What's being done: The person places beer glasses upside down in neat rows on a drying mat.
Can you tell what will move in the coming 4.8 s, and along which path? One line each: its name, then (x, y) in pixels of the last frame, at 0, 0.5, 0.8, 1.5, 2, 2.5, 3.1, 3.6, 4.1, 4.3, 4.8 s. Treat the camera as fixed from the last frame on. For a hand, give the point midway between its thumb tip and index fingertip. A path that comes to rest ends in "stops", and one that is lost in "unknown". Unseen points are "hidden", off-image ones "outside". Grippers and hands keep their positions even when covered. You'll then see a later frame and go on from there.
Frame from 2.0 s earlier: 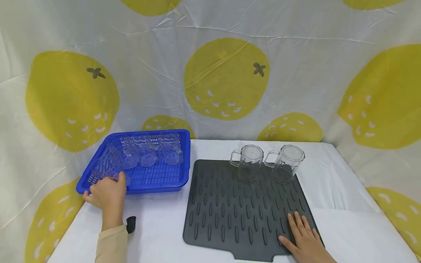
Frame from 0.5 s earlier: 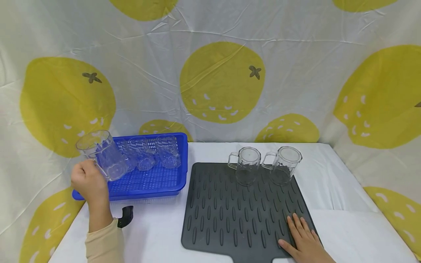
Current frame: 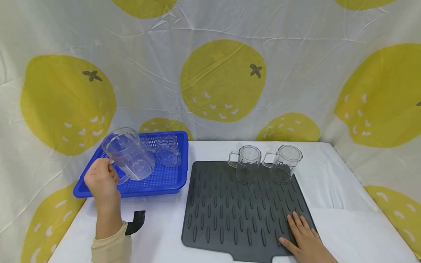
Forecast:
clear beer mug: (130, 154) (160, 162) (170, 165) (188, 172) (196, 171) (208, 171) (220, 178) (225, 186) (227, 199) stops
left hand: (110, 166) (139, 170) (150, 172) (168, 174) (178, 173) (190, 174) (202, 183) (206, 190) (208, 203) (209, 204) (195, 182)
right hand: (289, 229) (290, 230) (290, 230) (291, 214) (270, 189) (238, 184) (232, 190) (229, 186) (229, 188) (227, 188) (232, 182)

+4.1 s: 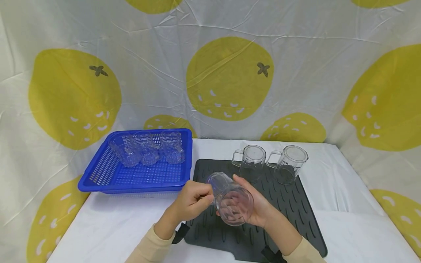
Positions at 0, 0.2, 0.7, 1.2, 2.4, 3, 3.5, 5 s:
clear beer mug: (231, 199) (230, 199) (230, 197) (230, 194) (227, 192) (226, 187) (224, 170) (217, 166)
left hand: (212, 202) (213, 203) (200, 181) (187, 179) (203, 177) (210, 176) (212, 157) (209, 149)
right hand: (233, 188) (231, 187) (236, 182) (239, 178) (237, 187) (235, 183) (232, 167) (224, 161)

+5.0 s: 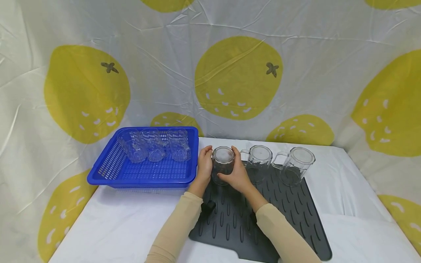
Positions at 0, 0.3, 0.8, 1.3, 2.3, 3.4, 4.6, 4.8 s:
left hand: (215, 148) (214, 145) (207, 142) (191, 142) (183, 149) (192, 149) (170, 147) (168, 146)
right hand: (230, 160) (231, 159) (233, 159) (251, 168) (312, 219) (310, 231) stops

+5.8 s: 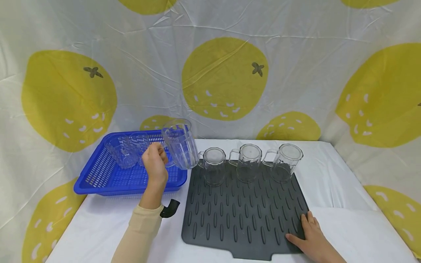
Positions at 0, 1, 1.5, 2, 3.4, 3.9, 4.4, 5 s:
clear beer mug: (180, 145) (206, 166) (220, 179) (226, 186) (228, 190) (231, 191) (239, 205) (242, 210)
left hand: (161, 152) (180, 168) (195, 176) (202, 182) (205, 188) (209, 190) (216, 203) (214, 192)
right hand: (301, 227) (302, 227) (301, 227) (301, 226) (245, 212) (240, 204) (240, 198) (246, 193)

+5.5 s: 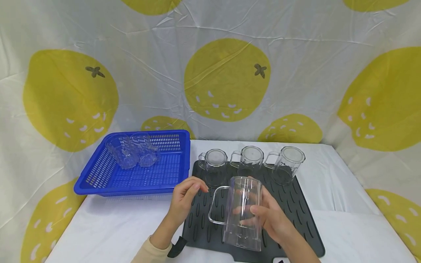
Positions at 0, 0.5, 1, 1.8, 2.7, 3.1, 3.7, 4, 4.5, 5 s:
clear beer mug: (243, 213) (241, 215) (240, 213) (240, 215) (271, 210) (288, 210) (302, 213) stops
right hand: (253, 192) (253, 195) (252, 203) (248, 209) (281, 206) (300, 206) (313, 209) (315, 210) stops

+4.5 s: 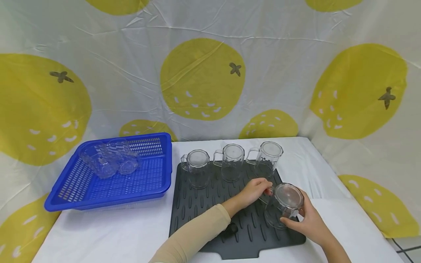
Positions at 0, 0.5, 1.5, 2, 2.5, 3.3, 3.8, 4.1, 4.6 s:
clear beer mug: (124, 158) (124, 158) (124, 158) (124, 158) (124, 158) (124, 158) (125, 161) (130, 156) (145, 150)
left hand: (276, 188) (276, 186) (222, 175) (139, 151) (136, 153) (136, 156) (129, 155) (127, 154) (131, 154)
right hand: (291, 203) (294, 203) (293, 228) stops

